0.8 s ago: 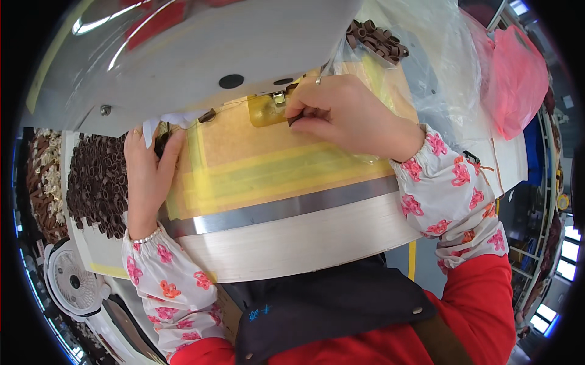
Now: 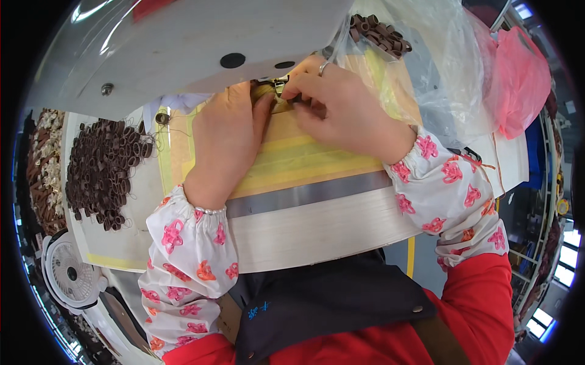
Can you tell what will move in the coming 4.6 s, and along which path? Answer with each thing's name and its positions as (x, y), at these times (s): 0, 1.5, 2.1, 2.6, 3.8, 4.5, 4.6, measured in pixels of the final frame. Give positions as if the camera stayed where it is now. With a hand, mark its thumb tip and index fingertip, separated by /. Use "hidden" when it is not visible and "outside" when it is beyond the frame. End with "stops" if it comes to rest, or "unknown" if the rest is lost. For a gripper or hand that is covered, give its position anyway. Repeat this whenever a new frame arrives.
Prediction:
small brown fabric loop: (294, 98) (279, 101) (279, 85) (278, 86) (281, 86) (281, 104) (274, 103)
left hand: (265, 97)/(252, 91) (274, 106)/(267, 100) (272, 90)/(264, 91) (270, 89)/(261, 93) (269, 112)/(271, 107) (269, 112)/(271, 100) (271, 116)/(271, 102)
right hand: (303, 102)/(293, 96) (290, 104)/(291, 93) (291, 83)/(296, 76) (293, 85)/(301, 83) (289, 95)/(300, 92) (291, 112)/(295, 103) (282, 106)/(293, 104)

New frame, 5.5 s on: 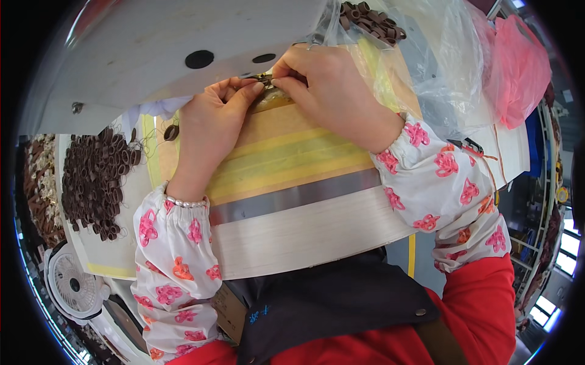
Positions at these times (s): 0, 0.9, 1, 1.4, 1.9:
small brown fabric loop: (265, 80) (259, 79) (265, 78) (256, 81) (189, 119)
small brown fabric loop: (171, 132) (171, 132) (171, 132) (171, 132) (152, 175)
left hand: (257, 85)/(249, 92) (250, 86)/(241, 94) (254, 85)/(244, 94) (250, 89)/(239, 100) (169, 135)/(167, 123)
right hand: (279, 77)/(283, 73) (273, 77)/(282, 72) (282, 78)/(294, 72) (287, 65)/(297, 60) (394, 31)/(384, 18)

